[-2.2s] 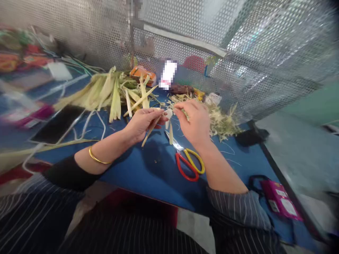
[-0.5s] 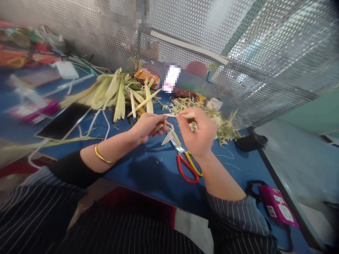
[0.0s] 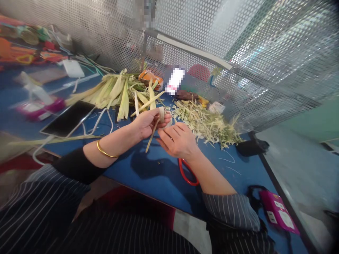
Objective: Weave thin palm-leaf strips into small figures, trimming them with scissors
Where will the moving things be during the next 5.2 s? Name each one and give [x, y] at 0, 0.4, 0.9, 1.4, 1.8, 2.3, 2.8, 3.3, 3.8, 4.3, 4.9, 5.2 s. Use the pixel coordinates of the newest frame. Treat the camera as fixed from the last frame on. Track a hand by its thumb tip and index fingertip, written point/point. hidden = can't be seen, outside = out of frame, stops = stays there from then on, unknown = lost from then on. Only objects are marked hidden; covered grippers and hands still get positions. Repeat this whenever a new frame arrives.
partly woven palm-leaf strip figure: [162, 115] [166, 118] [174, 118] [173, 118] [166, 114] [175, 117] [177, 123] [175, 121] stops
left hand: [165, 113]/[168, 113] [168, 113]/[171, 117] [170, 117]/[171, 120] [175, 119]/[172, 119] [168, 111]/[165, 112] [177, 123]/[174, 123] [179, 128]/[176, 130] [177, 125]/[177, 127] [180, 128]/[175, 129] [176, 126]/[175, 125] [177, 121]/[174, 123] [177, 122]/[173, 125]
right hand: [162, 137]/[157, 133] [170, 128]/[166, 126] [179, 116]/[177, 123] [178, 116]/[177, 124] [171, 128]/[166, 119] [182, 118]/[180, 120] [182, 121]/[185, 125] [180, 119]/[184, 125] [178, 118]/[179, 125] [175, 121]/[179, 127] [197, 120]/[190, 119] [195, 124]/[191, 114]

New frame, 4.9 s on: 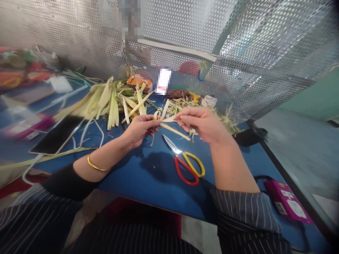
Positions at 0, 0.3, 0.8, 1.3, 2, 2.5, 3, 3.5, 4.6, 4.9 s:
partly woven palm-leaf strip figure: [160, 121] [160, 121] [161, 121] [160, 120] [163, 132] [169, 143] [167, 137] [164, 126] [153, 115] [154, 117]
left hand: [163, 121]/[161, 124] [163, 123]/[161, 126] [164, 125]/[163, 126] [162, 124]/[163, 125] [163, 136]/[163, 140] [166, 148]/[169, 150] [172, 141]/[166, 146] [168, 130]/[164, 136] [159, 116]/[158, 116] [160, 116]/[159, 119]
right hand: [181, 118]/[175, 118] [179, 123]/[174, 113] [182, 105]/[177, 107] [171, 124]/[173, 130] [165, 125]/[167, 129] [179, 108]/[177, 114] [174, 110]/[171, 112] [169, 115]/[169, 121] [147, 137]/[150, 145] [146, 147]/[150, 155]

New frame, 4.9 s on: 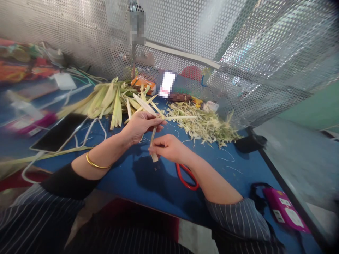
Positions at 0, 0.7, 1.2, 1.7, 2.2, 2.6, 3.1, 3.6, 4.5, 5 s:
partly woven palm-leaf strip figure: [159, 119] [163, 123] [166, 129] [168, 134] [167, 136] [170, 143] [167, 134] [168, 136] [163, 135] [164, 135]
left hand: [165, 119]/[164, 121] [168, 125]/[164, 125] [171, 131]/[166, 134] [173, 136]/[167, 141] [173, 142]/[168, 147] [175, 147]/[173, 152] [172, 129]/[172, 138] [173, 136]/[171, 140] [167, 138]/[167, 137] [165, 135]/[166, 136]
right hand: [150, 149]/[153, 157] [170, 127]/[169, 130] [173, 121]/[172, 127] [171, 122]/[172, 125] [164, 128]/[165, 131] [167, 125]/[167, 127] [175, 130]/[168, 128] [174, 126]/[172, 128] [163, 148]/[163, 154] [172, 143]/[170, 143]

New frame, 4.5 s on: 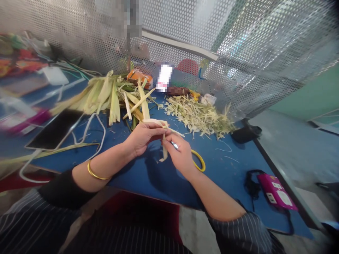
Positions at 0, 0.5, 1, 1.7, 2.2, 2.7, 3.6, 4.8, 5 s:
partly woven palm-leaf strip figure: [165, 128] [165, 127] [164, 129] [173, 138] [173, 138] [167, 134] [173, 139] [171, 148] [172, 145]
left hand: [169, 130]/[168, 130] [166, 128]/[168, 128] [168, 128]/[164, 130] [176, 142]/[171, 146] [176, 137]/[173, 143] [171, 132]/[168, 134] [174, 143]/[173, 142] [174, 156]/[174, 161] [177, 145]/[174, 153]
right hand: [165, 140]/[165, 146] [173, 136]/[171, 136] [173, 138]/[172, 142] [174, 136]/[176, 138] [181, 130]/[178, 134] [171, 143]/[171, 147] [178, 136]/[177, 141] [172, 140]/[173, 143] [176, 138]/[170, 134]

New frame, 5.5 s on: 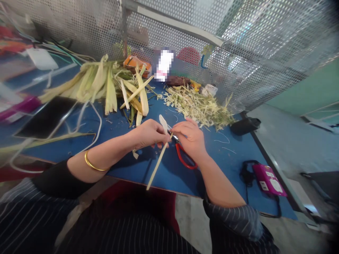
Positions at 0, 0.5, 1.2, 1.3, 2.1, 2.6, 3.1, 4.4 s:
partly woven palm-leaf strip figure: [170, 135] [171, 125] [171, 124] [171, 126] [175, 133] [171, 127] stops
left hand: [173, 138]/[170, 143] [173, 128]/[175, 127] [174, 125]/[173, 126] [173, 125]/[173, 126] [176, 137]/[173, 140] [175, 123]/[173, 129] [172, 126]/[171, 127] [174, 124]/[176, 128]
right hand: [175, 131]/[170, 131] [167, 136]/[166, 136] [173, 132]/[172, 139] [172, 134]/[170, 140] [177, 130]/[180, 134] [184, 124]/[179, 131] [173, 134]/[173, 142] [189, 123]/[186, 126]

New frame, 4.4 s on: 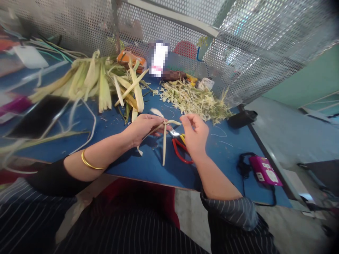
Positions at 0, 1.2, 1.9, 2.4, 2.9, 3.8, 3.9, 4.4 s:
partly woven palm-leaf strip figure: [166, 123] [170, 128] [178, 123] [171, 115] [170, 126] [168, 123] stops
left hand: [168, 118]/[171, 123] [172, 130]/[174, 131] [176, 123]/[177, 120] [169, 114]/[170, 117] [171, 126]/[168, 130] stops
right hand: [184, 117]/[180, 121] [173, 124]/[174, 124] [186, 116]/[185, 121] [176, 105]/[176, 111] [177, 111]/[178, 114] stops

